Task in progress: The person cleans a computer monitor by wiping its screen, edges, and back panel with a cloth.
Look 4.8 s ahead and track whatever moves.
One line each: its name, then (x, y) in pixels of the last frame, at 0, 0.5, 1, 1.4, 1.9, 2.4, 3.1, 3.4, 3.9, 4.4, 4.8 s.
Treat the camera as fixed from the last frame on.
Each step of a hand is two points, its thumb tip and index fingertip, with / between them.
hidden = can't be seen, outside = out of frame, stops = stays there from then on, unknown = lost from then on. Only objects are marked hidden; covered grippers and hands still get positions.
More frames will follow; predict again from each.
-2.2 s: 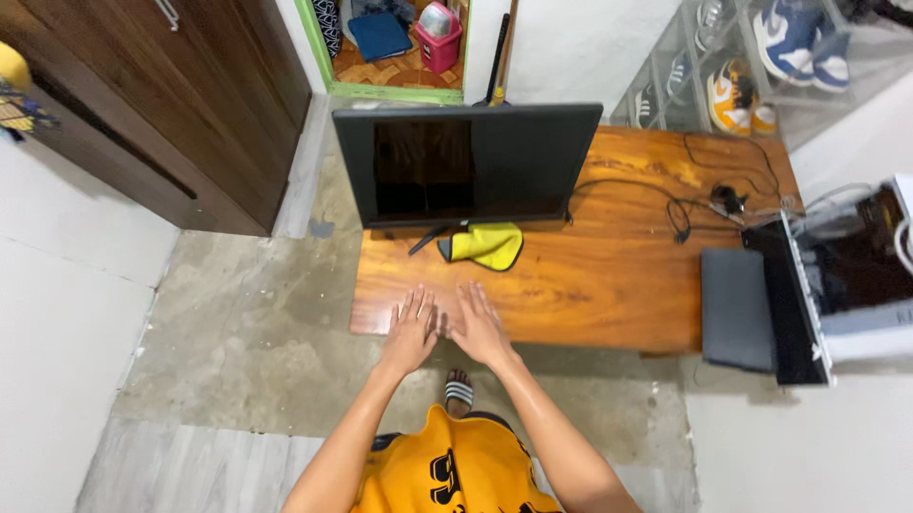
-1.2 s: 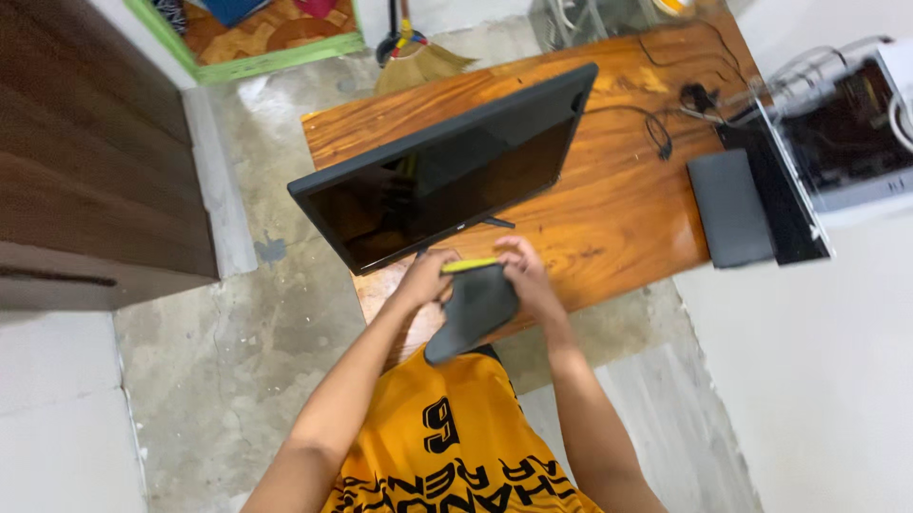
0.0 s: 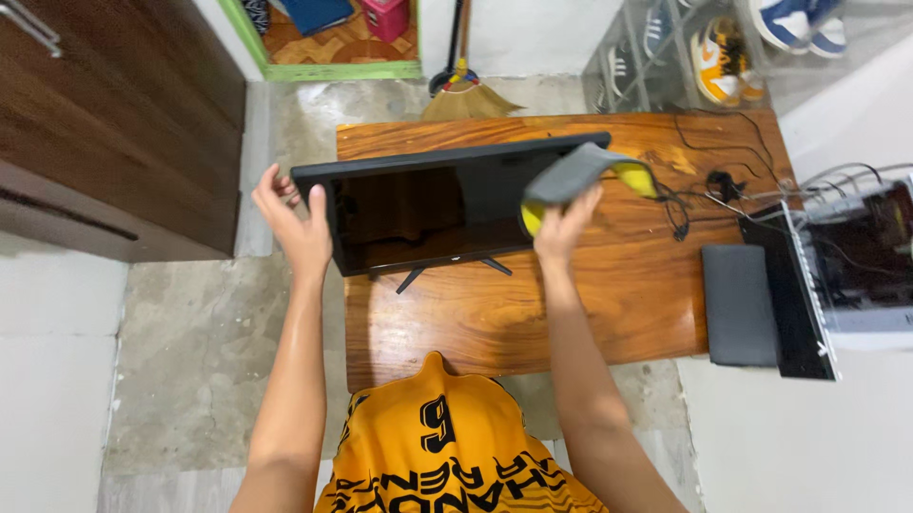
black computer monitor: (451, 208) (451, 220) (445, 220) (443, 218) (445, 213) (450, 214) (449, 212) (447, 220) (450, 256) (451, 266) (452, 265)
yellow and gray cloth: (582, 181) (460, 179) (484, 178) (535, 168) (590, 153) (582, 191) (568, 215) (564, 228) (582, 268) (575, 281) (595, 231)
left hand: (316, 189)/(277, 166) (291, 175)/(301, 191) (293, 174)/(301, 189) (293, 169)/(301, 185) (297, 169)/(307, 185) (293, 172)/(306, 188) (309, 219)/(321, 216) (305, 216)/(321, 219) (302, 238)/(323, 255) (304, 243)/(313, 267) (311, 243)/(317, 266)
right hand: (558, 194)/(577, 176) (437, 198)/(426, 180) (431, 179)/(434, 167) (493, 169)/(498, 150) (603, 159)/(624, 139) (581, 190)/(585, 181) (576, 206)/(579, 198) (576, 210)/(575, 202) (589, 241)/(585, 244) (578, 264)/(580, 254) (600, 222)/(602, 212)

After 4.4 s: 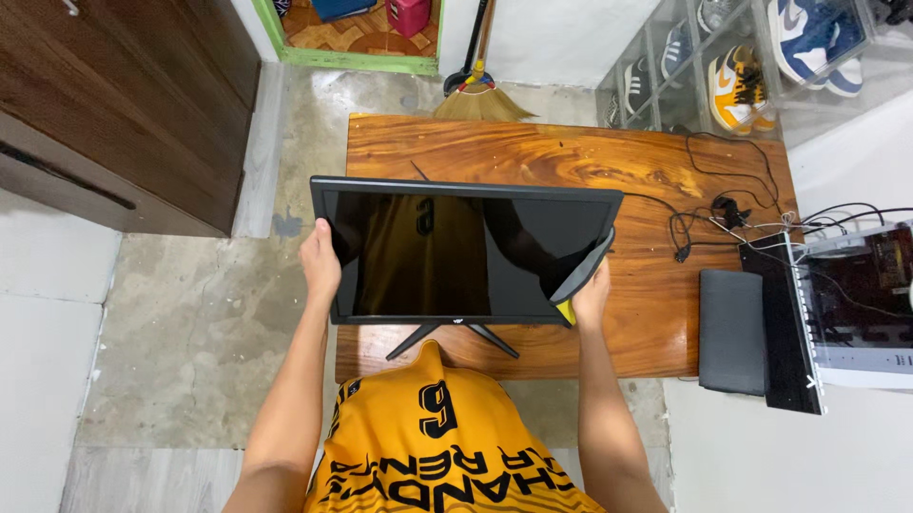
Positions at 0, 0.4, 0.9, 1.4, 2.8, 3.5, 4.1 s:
black computer monitor: (461, 255) (464, 253) (467, 250) (477, 257) (470, 255) (467, 268) (441, 250)
yellow and gray cloth: (582, 276) (605, 228) (544, 202) (528, 226) (453, 218) (607, 225) (546, 140)
left hand: (321, 220)/(326, 247) (329, 221)/(332, 244) (334, 224)/(337, 246) (343, 224)/(348, 235) (345, 228)/(349, 231) (321, 256)/(342, 255) (334, 308)/(356, 294)
right hand: (588, 259)/(589, 250) (612, 218)/(614, 209) (499, 211)/(513, 183) (515, 209)/(513, 204) (442, 207)/(445, 188) (633, 226)/(628, 205) (572, 118)/(555, 110)

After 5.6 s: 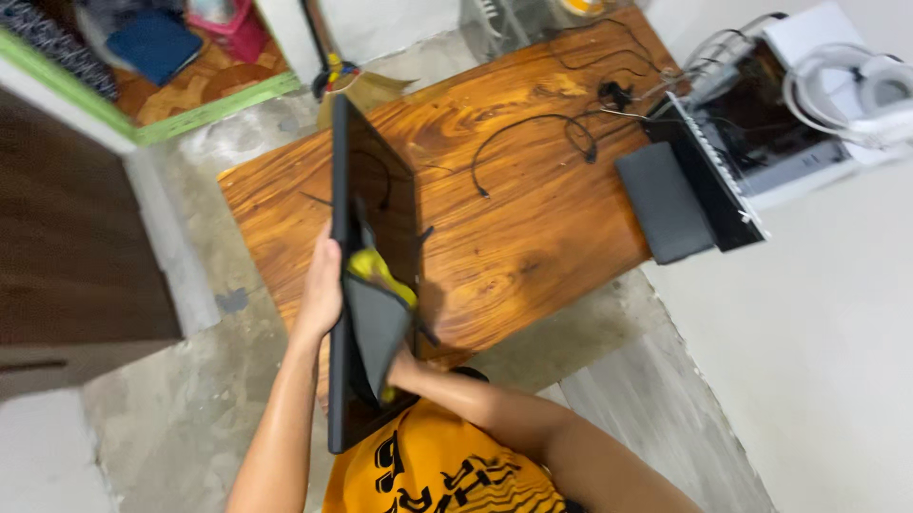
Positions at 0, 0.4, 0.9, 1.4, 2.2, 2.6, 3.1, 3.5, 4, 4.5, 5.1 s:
black computer monitor: (374, 271) (371, 287) (365, 277) (358, 280) (364, 278) (368, 283) (387, 261) (409, 280) (387, 300) (391, 286) (383, 291)
yellow and gray cloth: (378, 316) (379, 187) (411, 297) (385, 306) (372, 252) (366, 217) (389, 282) (403, 423) (386, 408) (430, 376) (399, 211)
left hand: (331, 242)/(330, 221) (348, 250)/(339, 222) (353, 253)/(332, 227) (342, 249)/(332, 223) (335, 245)/(339, 222) (320, 244)/(353, 223) (332, 232)/(362, 208) (408, 239)/(380, 205) (373, 283)/(352, 243) (383, 279)/(350, 238) (374, 282)/(345, 239)
right hand: (347, 334)/(353, 290) (369, 192)/(377, 176) (385, 301)/(390, 271) (359, 329)/(361, 291) (353, 258)/(353, 234) (350, 203)/(345, 205) (380, 279)/(380, 255) (392, 424)/(405, 366) (384, 420)/(387, 384) (421, 352)/(424, 342) (376, 192)/(369, 179)

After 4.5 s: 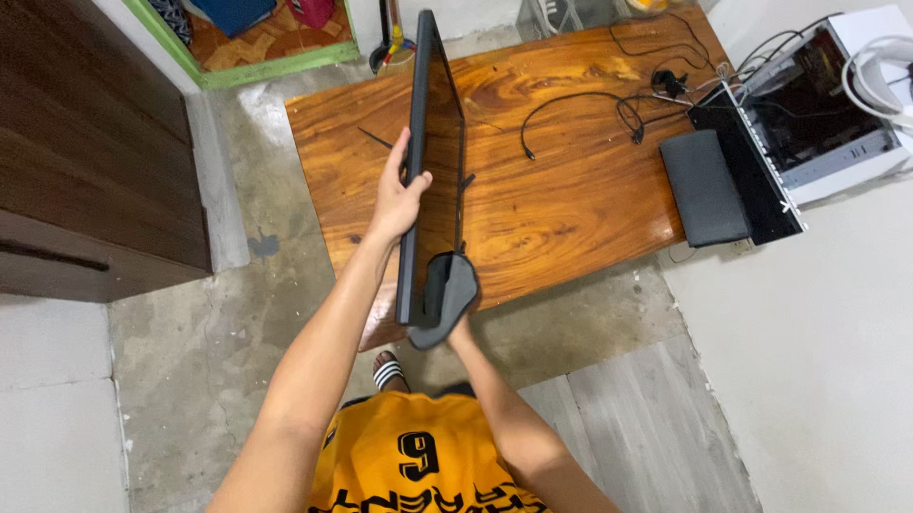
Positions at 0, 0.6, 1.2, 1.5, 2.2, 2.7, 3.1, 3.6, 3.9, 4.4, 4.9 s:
black computer monitor: (434, 178) (426, 181) (417, 173) (415, 171) (412, 170) (411, 177) (409, 170) (415, 184) (421, 175) (404, 158) (398, 166)
yellow and gray cloth: (447, 301) (442, 140) (445, 208) (443, 147) (429, 108) (401, 114) (408, 58) (411, 143) (420, 123) (388, 242) (387, 236)
left hand: (427, 171)/(405, 122) (419, 171)/(400, 125) (401, 179)/(382, 133) (407, 179)/(387, 129) (407, 182)/(389, 131) (408, 186)/(385, 148) (408, 177)/(389, 132) (375, 170)/(393, 167) (383, 250)/(405, 231) (356, 237)/(395, 221) (341, 251)/(369, 225)
right hand: (442, 275)/(445, 269) (425, 115)/(420, 105) (435, 193)/(444, 172) (435, 114)/(443, 106) (419, 90)/(425, 80) (397, 113)/(387, 104) (402, 36)/(396, 7) (405, 157)/(397, 125) (410, 146)/(399, 113) (378, 267)/(375, 235) (369, 238)/(367, 212)

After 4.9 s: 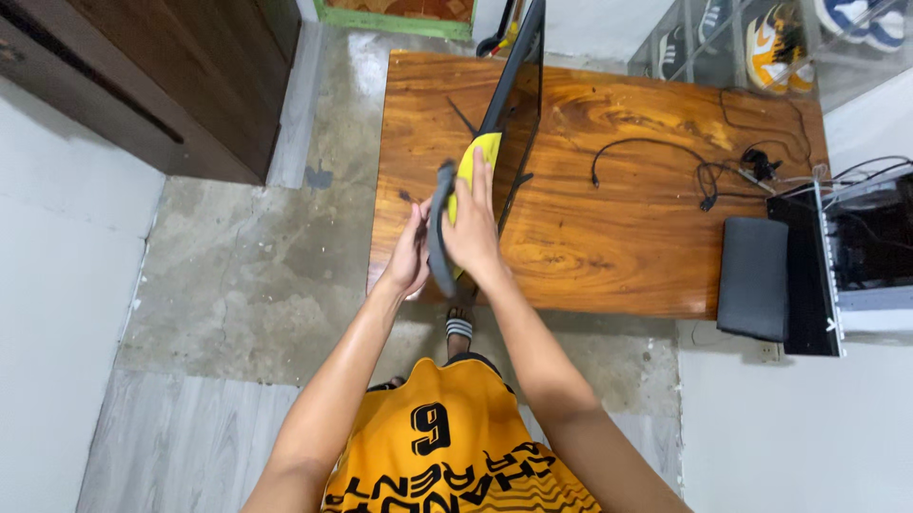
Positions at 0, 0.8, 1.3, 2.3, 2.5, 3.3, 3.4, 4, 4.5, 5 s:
black computer monitor: (495, 150) (486, 167) (493, 146) (486, 143) (489, 145) (490, 145) (490, 146) (485, 159) (460, 169) (423, 172)
yellow and gray cloth: (459, 211) (501, 75) (487, 233) (475, 250) (486, 249) (490, 211) (494, 203) (463, 87) (447, 120) (464, 184)
left hand: (413, 209)/(444, 195) (479, 181)/(466, 140) (475, 190)/(464, 144) (469, 188)/(453, 146) (471, 189)/(453, 145) (479, 191)/(454, 146) (478, 193)/(456, 145) (471, 202)/(450, 151) (429, 207)/(413, 158) (379, 213)/(363, 172)
right hand: (442, 207)/(449, 182) (511, 60)/(529, 39) (460, 224)/(459, 216) (465, 238)/(459, 233) (476, 230)/(471, 220) (480, 191)/(467, 188) (487, 175)/(472, 173) (448, 84)/(469, 47) (434, 103)/(450, 64) (454, 169)/(464, 135)

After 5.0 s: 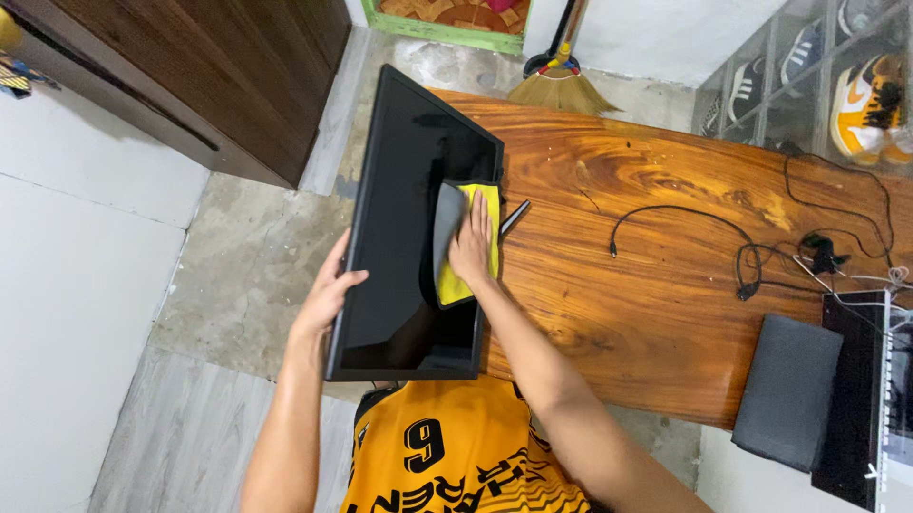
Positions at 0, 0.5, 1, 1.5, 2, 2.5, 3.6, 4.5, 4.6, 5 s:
black computer monitor: (417, 235) (414, 236) (415, 228) (421, 234) (427, 236) (425, 229) (436, 226) (432, 224) (430, 232) (444, 244)
yellow and gray cloth: (465, 242) (480, 315) (449, 322) (494, 313) (495, 317) (496, 311) (497, 173) (480, 348) (469, 341) (423, 359)
left hand: (362, 279)/(354, 230) (369, 267)/(358, 223) (377, 257)/(360, 213) (385, 260)/(369, 211) (397, 263)/(381, 213) (391, 262)/(377, 213) (397, 269)/(380, 222) (402, 268)/(389, 213) (402, 273)/(391, 217) (427, 302)/(408, 243)
right hand: (457, 225)/(470, 190) (462, 316)/(464, 277) (416, 348)/(428, 301) (487, 299)/(495, 279) (491, 304)/(488, 288) (492, 287)/(493, 283) (493, 153)/(501, 153) (467, 371)/(467, 329) (458, 366)/(457, 324) (414, 385)/(422, 334)

